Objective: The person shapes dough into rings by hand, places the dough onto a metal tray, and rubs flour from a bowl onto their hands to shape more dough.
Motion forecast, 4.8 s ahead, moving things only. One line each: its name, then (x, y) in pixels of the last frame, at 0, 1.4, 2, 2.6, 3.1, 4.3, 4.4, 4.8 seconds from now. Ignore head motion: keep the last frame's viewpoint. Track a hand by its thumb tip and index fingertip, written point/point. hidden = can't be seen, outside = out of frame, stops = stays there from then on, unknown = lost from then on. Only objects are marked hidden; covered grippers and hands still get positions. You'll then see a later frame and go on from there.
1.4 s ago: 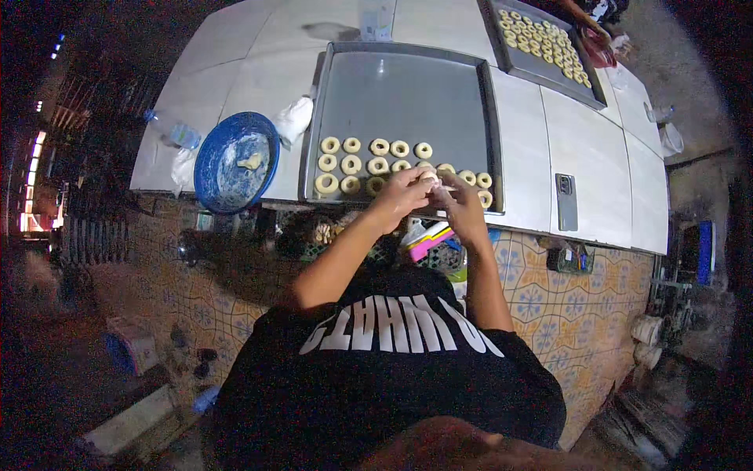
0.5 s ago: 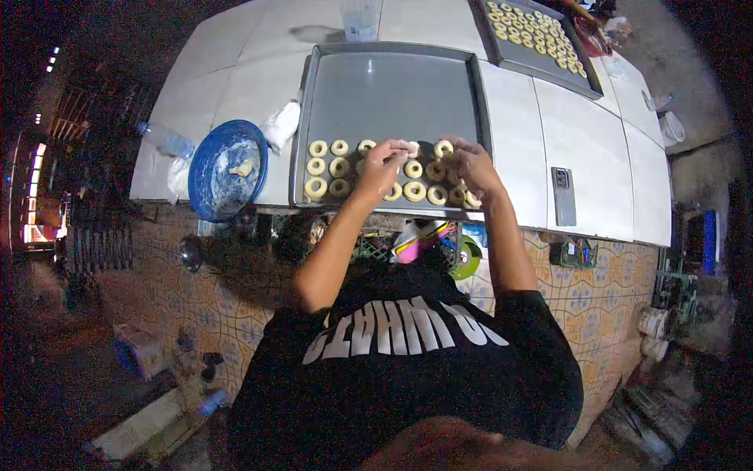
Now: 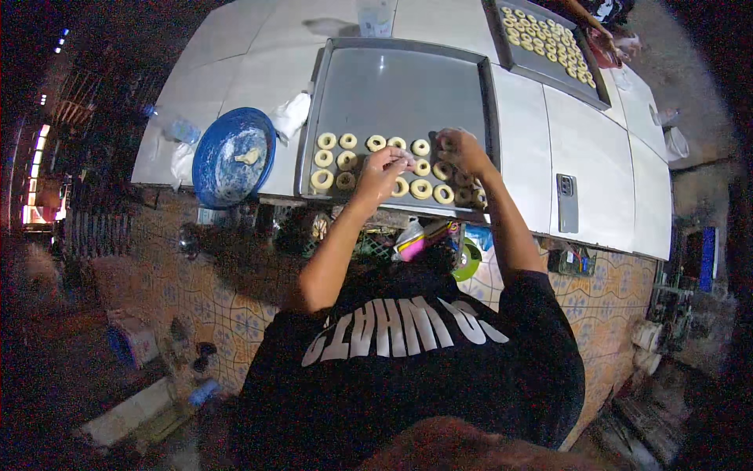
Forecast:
small dough ring: (421, 147) (421, 147) (421, 147) (420, 142) (382, 155) (386, 164) stops
left hand: (406, 161)/(410, 160) (392, 162)/(396, 161) (389, 161)/(392, 160) (386, 159)/(388, 153) (363, 134)/(403, 130) (378, 138)/(405, 136) (374, 139)/(401, 137) (379, 140)/(403, 128)
right hand: (442, 153)/(441, 136) (441, 154)/(439, 143) (430, 156)/(428, 140) (419, 148)/(420, 138) (402, 171)/(406, 150) (394, 174)/(396, 161) (397, 174)/(400, 163) (419, 161)/(419, 158)

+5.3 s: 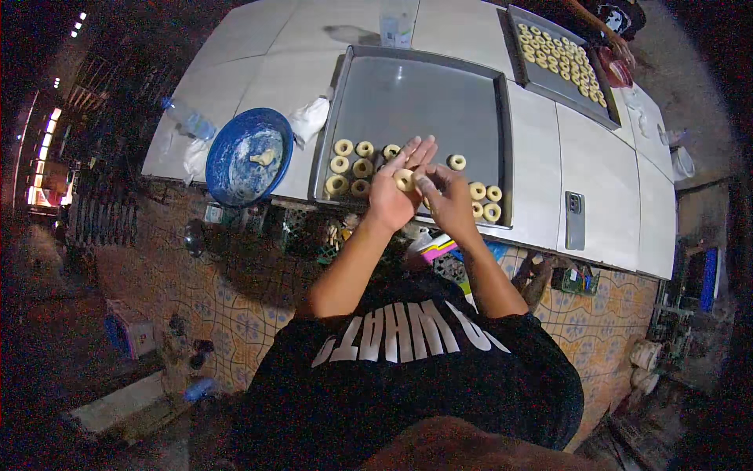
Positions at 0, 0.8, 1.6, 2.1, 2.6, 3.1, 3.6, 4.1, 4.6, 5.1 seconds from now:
small dough ring: (405, 180) (435, 158) (435, 160) (432, 158) (414, 157) stops
lump of dough: (264, 158) (264, 158) (264, 158) (264, 158) (264, 158) (264, 158) (264, 158) (274, 158) (283, 158) (280, 159)
left hand: (405, 150)/(421, 137) (410, 182)/(408, 177) (410, 182)/(409, 177) (404, 177)/(404, 174) (399, 171)/(400, 169) (399, 170)/(400, 168) (398, 170)/(399, 167) (282, 140)/(283, 135) (282, 167)/(282, 149) (280, 165)/(285, 151)
right hand: (417, 181)/(416, 175) (436, 160)/(438, 151) (447, 176)/(426, 154) (435, 174)/(419, 150) (423, 164)/(409, 143) (416, 166)/(414, 146) (421, 163)/(413, 142) (381, 150)/(375, 129) (278, 172)/(279, 158) (303, 175)/(295, 149)

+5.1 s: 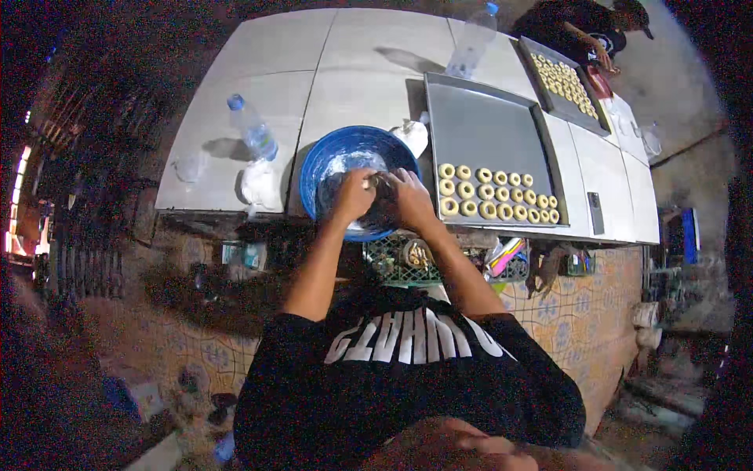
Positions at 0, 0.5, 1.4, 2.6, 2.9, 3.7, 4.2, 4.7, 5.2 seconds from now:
lump of dough: (369, 183) (371, 178) (368, 160) (382, 194) (383, 188) (374, 199) (368, 207) (372, 191) (360, 201)
small dough ball: hidden hidden hidden hidden hidden hidden (413, 199) (428, 198) (441, 190)
left hand: (369, 189)/(371, 175) (367, 187)/(373, 172) (367, 152)/(368, 154) (392, 201)/(396, 178) (396, 190)/(391, 182) (391, 206)/(389, 193) (380, 209)/(380, 199) (376, 196)/(374, 184) (435, 195)/(443, 183)
right hand: (396, 199)/(387, 172) (389, 189)/(384, 173) (398, 185)/(396, 175) (397, 192)/(393, 178) (408, 208)/(402, 179) (395, 217)/(393, 205) (416, 194)/(408, 201) (433, 196)/(421, 194) (439, 206)/(438, 168)

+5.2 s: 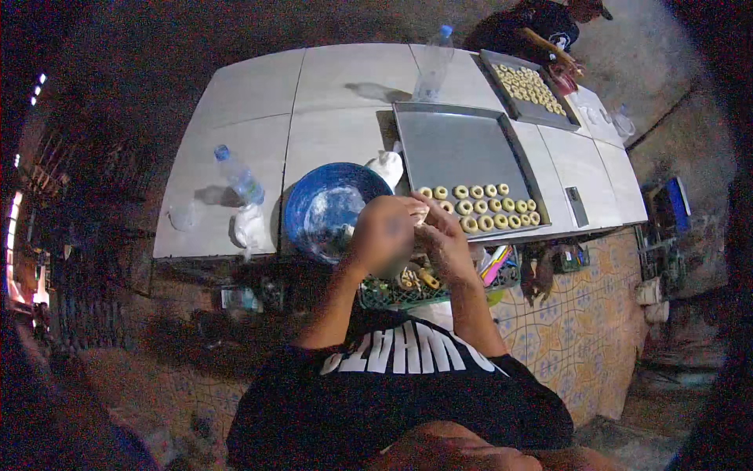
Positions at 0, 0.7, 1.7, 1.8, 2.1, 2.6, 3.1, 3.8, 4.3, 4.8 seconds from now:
small dough ball: (420, 213) hidden hidden (261, 327) hidden hidden hidden hidden hidden hidden
left hand: (415, 219)/(420, 207) (392, 238)/(397, 226) (248, 358)/(224, 252) (220, 366)/(199, 259) (283, 273)/(218, 260) (179, 411)/(134, 354) (191, 396)/(150, 343) (220, 352)/(198, 268) (322, 294)/(305, 204) (256, 306)/(264, 200)
right hand: (420, 228)/(415, 194) (421, 191)/(399, 181) (261, 317)/(242, 218) (260, 340)/(235, 249) (231, 322)/(216, 213) (205, 400)/(151, 338) (225, 396)/(173, 327) (280, 366)/(242, 262) (375, 246)/(338, 158) (330, 261)/(304, 156)

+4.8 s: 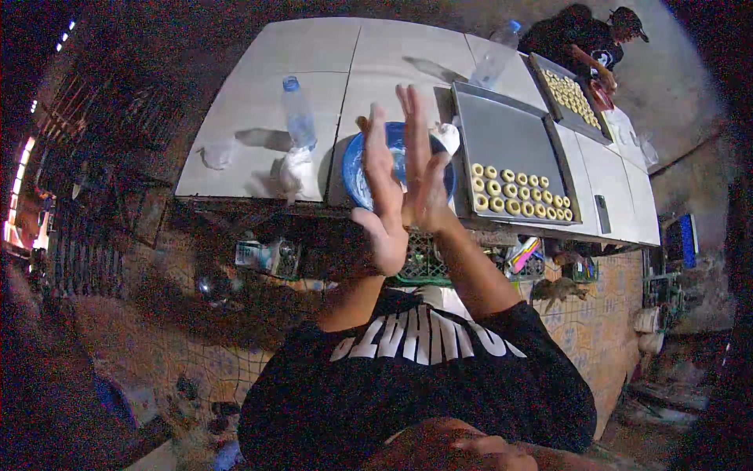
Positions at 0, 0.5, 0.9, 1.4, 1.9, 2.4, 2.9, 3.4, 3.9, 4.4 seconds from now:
small dough ball: hidden (410, 214) (428, 208) (444, 203) (463, 204) (462, 210) (468, 178) hidden hidden hidden
left hand: (355, 219)/(366, 119) (385, 229)/(378, 134) (352, 152)/(344, 130) (436, 195)/(442, 183) (452, 205)/(457, 196) (455, 199)/(461, 180) (446, 181)/(456, 145) (378, 95)/(391, 77) (445, 166)/(432, 100) (425, 184)/(427, 106)
right hand: (458, 178)/(412, 89) (422, 225)/(415, 126) (399, 237)/(389, 197) (444, 221)/(440, 186) (465, 211)/(459, 193) (465, 228)/(466, 185) (457, 179)/(452, 170) (407, 184)/(407, 126) (471, 142)/(442, 85) (433, 175)/(463, 82)

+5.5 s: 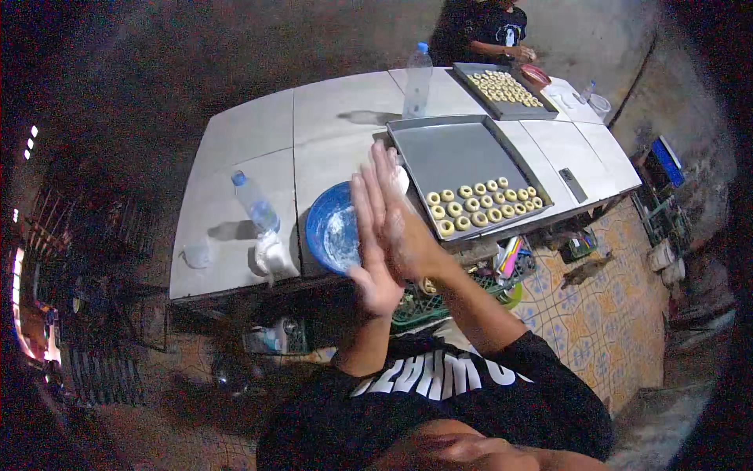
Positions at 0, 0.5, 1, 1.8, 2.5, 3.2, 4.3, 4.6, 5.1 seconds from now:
small dough ball: hidden hidden hidden (379, 262) (397, 244) (360, 237) (364, 245) (369, 250) (369, 231)
left hand: (343, 275)/(352, 177) (343, 272)/(349, 187) (372, 271)/(381, 185) (329, 230)/(316, 199) (354, 223)/(367, 180) (327, 214)/(350, 184) (323, 208)/(348, 183) (327, 207)/(353, 185) (333, 206)/(367, 179)
right hand: (382, 219)/(384, 150) (383, 246)/(386, 170) (427, 202)/(402, 153) (407, 234)/(358, 196) (438, 177)/(382, 157) (378, 237)/(368, 213) (376, 266)/(376, 255) (382, 260)/(368, 244) (384, 233)/(372, 218)

